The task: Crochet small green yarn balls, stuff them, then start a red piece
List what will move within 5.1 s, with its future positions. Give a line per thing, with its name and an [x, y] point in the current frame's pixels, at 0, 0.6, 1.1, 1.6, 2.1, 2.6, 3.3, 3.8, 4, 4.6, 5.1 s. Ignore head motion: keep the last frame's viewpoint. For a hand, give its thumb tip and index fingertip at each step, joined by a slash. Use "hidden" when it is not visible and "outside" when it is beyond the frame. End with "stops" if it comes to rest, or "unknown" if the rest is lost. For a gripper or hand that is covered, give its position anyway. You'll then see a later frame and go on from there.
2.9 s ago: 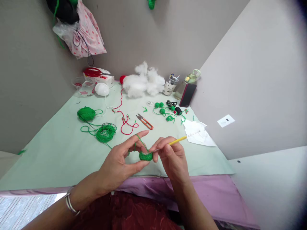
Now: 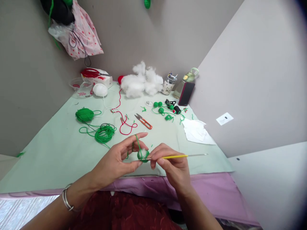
small green crochet ball in progress: [143, 156] [145, 161] [143, 160] [145, 160] [147, 153] [150, 162] [143, 156] [146, 161] [144, 159] [143, 157] [141, 156]
yellow-handled crochet hook: [176, 157] [175, 148] [175, 143] [165, 153] [161, 139] [163, 132] [170, 163] [170, 152] [171, 150] [178, 151] [181, 160]
left hand: [143, 162]/[146, 134] [145, 162]/[147, 132] [144, 162]/[149, 135] [149, 164]/[146, 130] [148, 158]/[146, 132] [152, 164]/[158, 139] [147, 159]/[135, 122] [150, 166]/[143, 130] [148, 163]/[139, 125] [145, 161]/[136, 121] [142, 159]/[140, 123]
right hand: [157, 160]/[151, 160] [161, 151]/[155, 152] [166, 145]/[162, 152] [146, 155]/[141, 155] [155, 142]/[152, 142] [155, 135]/[154, 139] [150, 155]/[145, 152] [152, 151]/[150, 149] [160, 150]/[149, 148] [166, 151]/[157, 152] [161, 158]/[151, 159]

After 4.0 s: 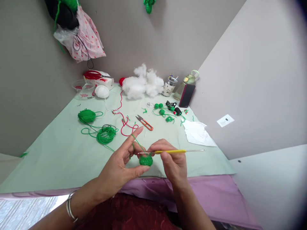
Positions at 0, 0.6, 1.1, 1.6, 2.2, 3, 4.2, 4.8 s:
yellow-handled crochet hook: [173, 151] [179, 152] [182, 161] [162, 190] [187, 152] [183, 151] [183, 154] [187, 153]
left hand: [150, 164]/[140, 127] [147, 162]/[138, 123] [144, 160]/[141, 125] [147, 157]/[140, 129] [144, 165]/[148, 135] [142, 159]/[146, 139] [144, 159]/[145, 152] [143, 162]/[146, 152]
right hand: [161, 151]/[150, 149] [167, 152]/[159, 153] [163, 159]/[152, 160] [147, 167]/[140, 163] [174, 153]/[167, 154] [171, 147]/[162, 149] [170, 152]/[161, 154] [176, 147]/[167, 149]

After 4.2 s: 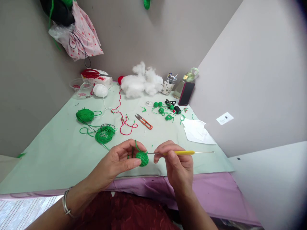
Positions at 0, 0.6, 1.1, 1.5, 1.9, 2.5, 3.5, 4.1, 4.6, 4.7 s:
small green crochet ball in progress: [142, 159] [142, 161] [142, 159] [143, 159] [144, 160] [145, 161] [143, 158] [148, 158] [147, 161] [147, 161]
yellow-handled crochet hook: [182, 153] [187, 151] [183, 152] [183, 151] [181, 152] [182, 157] [180, 153] [156, 191] [180, 183] [184, 177]
left hand: [143, 158]/[144, 151] [142, 161]/[145, 151] [142, 158]/[145, 151] [142, 157]/[146, 151] [144, 159]/[148, 152] [145, 162]/[151, 148] [145, 161]/[148, 133] [147, 156]/[145, 135] [150, 160]/[148, 135] [148, 161]/[147, 134]
right hand: [169, 151]/[160, 153] [175, 146]/[166, 147] [171, 149]/[162, 152] [171, 148]/[161, 151] [169, 149]/[160, 152] [165, 151]/[158, 150] [165, 155]/[154, 158] [146, 165]/[137, 172] [160, 171]/[153, 164] [164, 170]/[156, 163]

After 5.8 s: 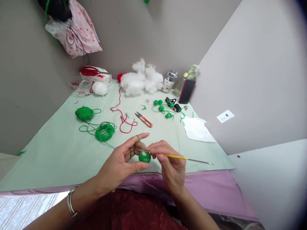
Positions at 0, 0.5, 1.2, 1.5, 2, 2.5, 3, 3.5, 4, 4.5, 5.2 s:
small green crochet ball in progress: [145, 157] [146, 155] [142, 155] [142, 156] [140, 156] [141, 150] [142, 155] [143, 155] [142, 157] [145, 157] [142, 158]
yellow-handled crochet hook: [176, 157] [169, 144] [175, 142] [179, 143] [180, 151] [154, 183] [183, 164] [176, 148] [178, 148] [179, 147] [181, 164]
left hand: [152, 165]/[149, 134] [148, 161]/[147, 131] [147, 158]/[145, 151] [148, 160]/[151, 142] [146, 158]/[152, 134] [142, 150]/[141, 129] [147, 158]/[145, 130] [144, 159]/[147, 132] [142, 159]/[150, 138] [149, 164]/[148, 133] [148, 162]/[150, 136]
right hand: [157, 154]/[149, 153] [166, 141]/[159, 145] [166, 142]/[157, 148] [167, 147]/[156, 151] [163, 153]/[151, 153] [146, 160]/[134, 161] [160, 159]/[153, 155] [165, 149]/[156, 150] [169, 150]/[160, 154] [168, 148]/[159, 151] [158, 161]/[147, 160]

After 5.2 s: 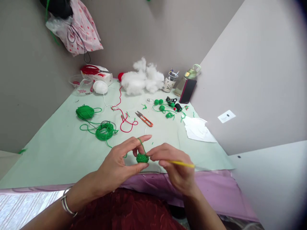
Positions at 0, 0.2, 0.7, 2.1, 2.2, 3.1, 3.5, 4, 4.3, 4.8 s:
small green crochet ball in progress: [142, 158] [144, 152] [140, 158] [144, 159] [144, 160] [144, 159] [145, 158] [144, 155] [145, 156] [143, 163]
yellow-handled crochet hook: [182, 164] [159, 185] [187, 154] [181, 147] [182, 150] [177, 159] [181, 162] [181, 150] [179, 146] [175, 146]
left hand: [149, 162]/[151, 136] [148, 154]/[148, 133] [142, 158]/[149, 136] [150, 166]/[152, 136] [149, 166]/[152, 137] [152, 166]/[151, 135] [147, 162]/[150, 138] [147, 162]/[150, 135] [145, 162]/[146, 134] [143, 169]/[151, 137]
right hand: [159, 161]/[148, 160] [150, 163]/[139, 162] [170, 151]/[161, 153] [169, 152]/[159, 157] [168, 155]/[157, 159] [158, 160]/[150, 158] [157, 157]/[151, 157] [166, 153]/[161, 153] [168, 150]/[163, 150] [164, 150]/[162, 153]

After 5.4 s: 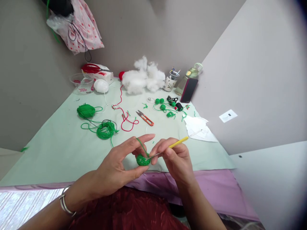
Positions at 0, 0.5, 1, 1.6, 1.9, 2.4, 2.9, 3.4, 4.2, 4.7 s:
small green crochet ball in progress: [143, 160] [140, 152] [143, 152] [135, 150] [131, 146] [122, 140] [107, 144] [117, 116] [123, 111] [126, 110]
yellow-handled crochet hook: [176, 144] [174, 186] [188, 146] [175, 199] [147, 205] [132, 187] [143, 201] [139, 146] [128, 126] [143, 109]
left hand: [146, 164]/[153, 136] [143, 153]/[150, 131] [146, 156]/[148, 128] [137, 151]/[150, 137] [130, 150]/[134, 128] [119, 139]/[121, 109] [110, 147]/[112, 107] [121, 117]/[117, 94] [125, 109]/[127, 108] [127, 110]/[130, 107]
right hand: [166, 150]/[159, 152] [152, 164]/[142, 162] [170, 149]/[163, 150] [152, 165]/[139, 164] [136, 165]/[126, 170] [126, 157]/[112, 162] [125, 165]/[101, 163] [129, 128]/[115, 121] [127, 118]/[120, 117] [133, 111]/[127, 105]

